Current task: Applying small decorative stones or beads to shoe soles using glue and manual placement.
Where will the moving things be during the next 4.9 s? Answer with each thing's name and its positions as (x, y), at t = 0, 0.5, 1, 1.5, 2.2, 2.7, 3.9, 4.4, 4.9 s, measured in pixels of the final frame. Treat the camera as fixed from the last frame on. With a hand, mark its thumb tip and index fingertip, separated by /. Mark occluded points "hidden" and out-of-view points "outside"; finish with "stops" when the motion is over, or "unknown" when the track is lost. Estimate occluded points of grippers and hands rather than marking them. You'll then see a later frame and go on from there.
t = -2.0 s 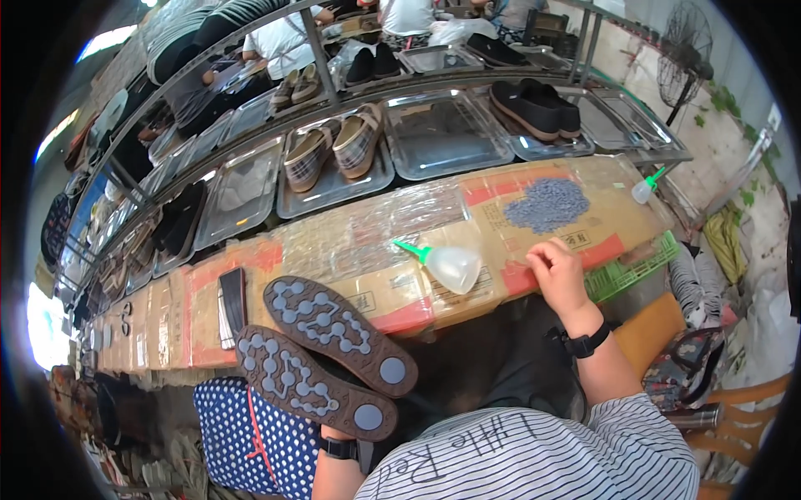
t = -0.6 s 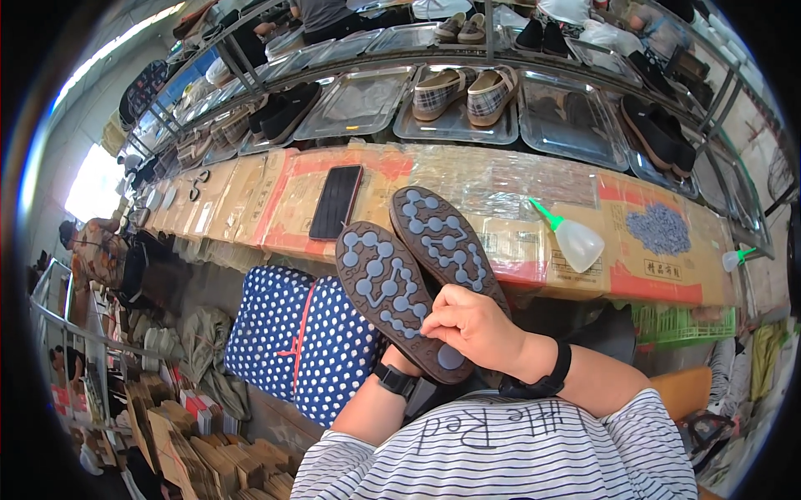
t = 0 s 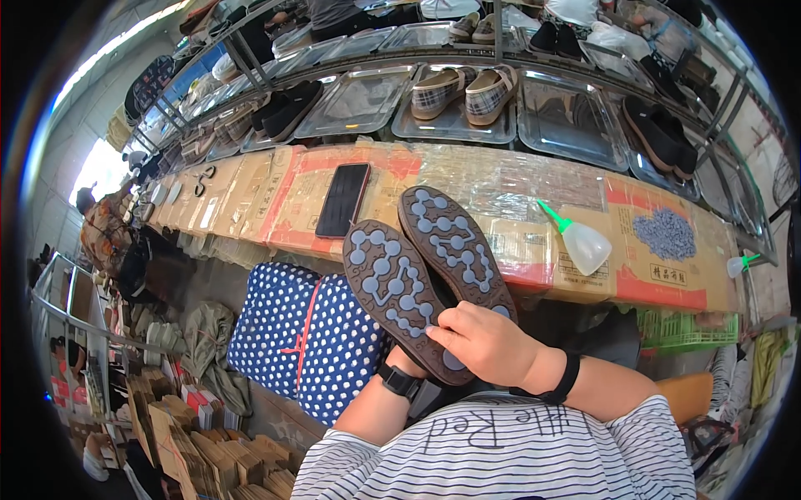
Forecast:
pair of black shoes with brown soles: (425, 275) (429, 281) (489, 241) (551, 107) stops
pair of black shoes with brown soles: (660, 137) (660, 137) (660, 137) (660, 137) (659, 115) (537, 232) (468, 277) stops
clear glue bottle with green nozzle: (583, 245) (583, 245) (583, 245) (583, 245) (583, 245) (583, 245) (607, 270) (597, 299) (599, 300)
left hand: (438, 327)/(435, 304) (436, 316)/(440, 293) (482, 238)/(484, 234) (535, 130)/(537, 124) (454, 263)/(461, 257) (453, 258)/(467, 256) (474, 321)/(478, 304) (473, 317)/(476, 302) (473, 314)/(474, 299)
right hand: (453, 349)/(437, 332) (546, 299)/(533, 292) (657, 265)/(656, 258) (665, 215)/(670, 197) (682, 97)/(678, 111) (535, 275)/(557, 260) (606, 292)/(620, 251) (587, 321)/(614, 274) (591, 321)/(614, 276)

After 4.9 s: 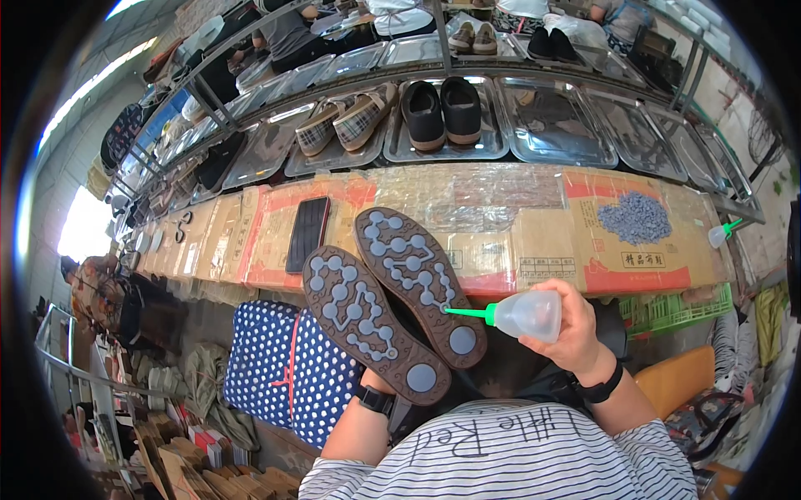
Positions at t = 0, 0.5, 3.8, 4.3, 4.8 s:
clear glue bottle with green nozzle: (526, 315) (488, 341) (554, 244) stops
left hand: (406, 337)/(407, 322) (412, 321)/(410, 307) unknown
right hand: (517, 339)/(538, 286) (486, 371)/(496, 311) (466, 304)/(475, 296) (578, 261)/(582, 260) (617, 237)/(621, 231)

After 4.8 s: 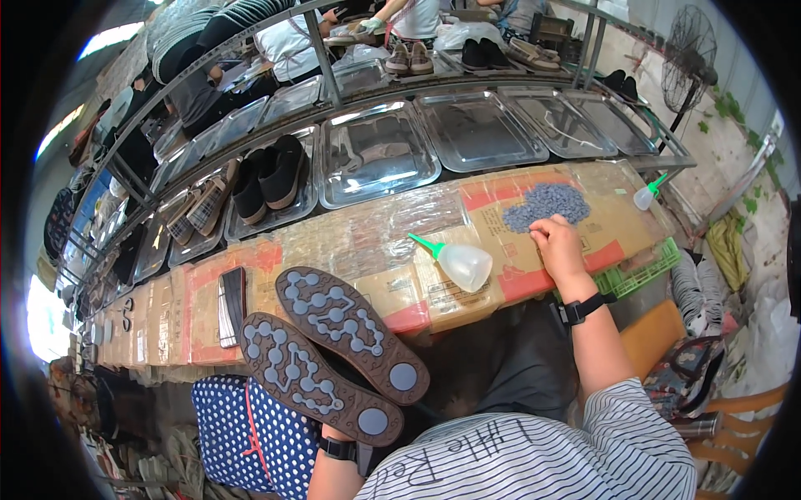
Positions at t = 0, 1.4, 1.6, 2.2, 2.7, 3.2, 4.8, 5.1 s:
pair of black shoes with brown soles: hidden (327, 348) (324, 350) (319, 353) (319, 358) (314, 362) (342, 143) (342, 143)
right hand: (535, 234)/(537, 227) (357, 401)/(352, 394) (367, 407)/(352, 401) (370, 415)/(343, 405) (405, 363)/(390, 359) (406, 360)/(388, 350) (522, 244)/(525, 249) (523, 239)/(526, 244)

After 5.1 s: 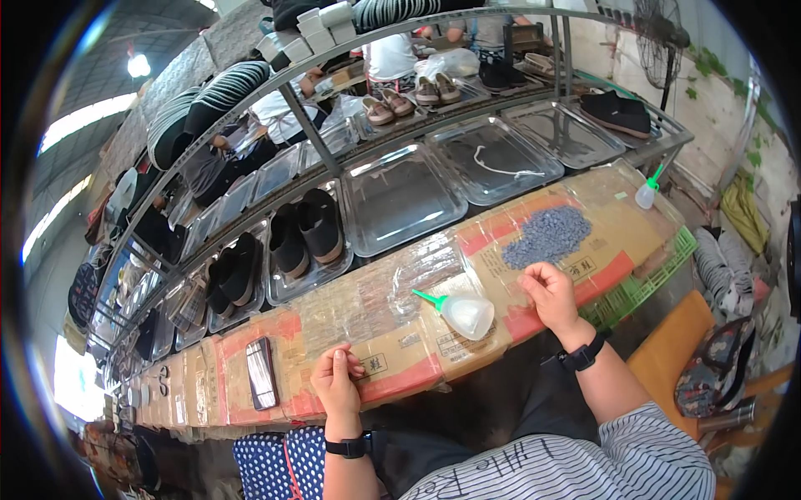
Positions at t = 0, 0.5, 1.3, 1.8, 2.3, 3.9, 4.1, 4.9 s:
right hand: (520, 278)/(524, 282) (542, 268)/(540, 278) (550, 256)/(543, 266) (549, 258)/(546, 267) (549, 257)/(538, 259) (540, 267)/(540, 260) stops

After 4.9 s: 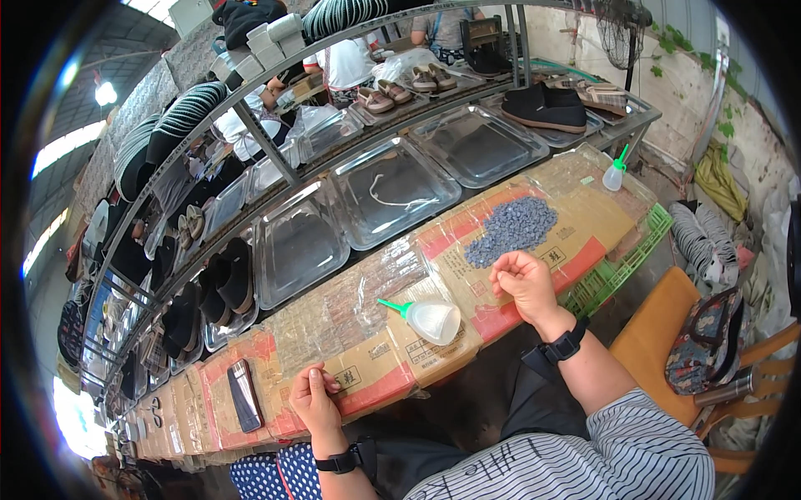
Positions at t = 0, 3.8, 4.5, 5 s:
right hand: (497, 273)/(496, 266) (493, 274)/(491, 268) (494, 277)/(501, 280) (491, 282)/(499, 284)

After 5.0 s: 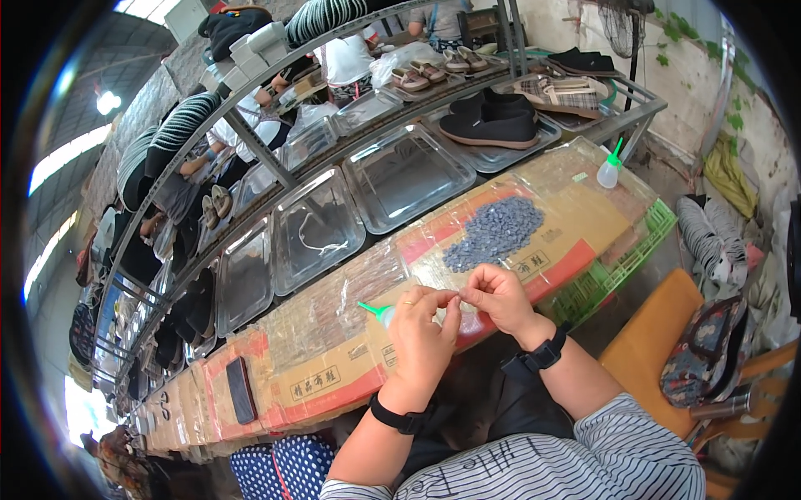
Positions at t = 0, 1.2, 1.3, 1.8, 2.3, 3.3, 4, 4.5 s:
left hand: (455, 301)/(451, 297) (451, 297)/(447, 298) (449, 297)/(446, 298) (455, 299)/(453, 298) (457, 299)/(456, 297) (477, 290)/(482, 276) (476, 292)/(487, 280) (473, 294)/(490, 274)
right hand: (461, 291)/(471, 292) (462, 291)/(470, 293) (462, 291)/(471, 294) (462, 291)/(471, 294) (465, 292)/(471, 294) (485, 281)/(486, 288) stops

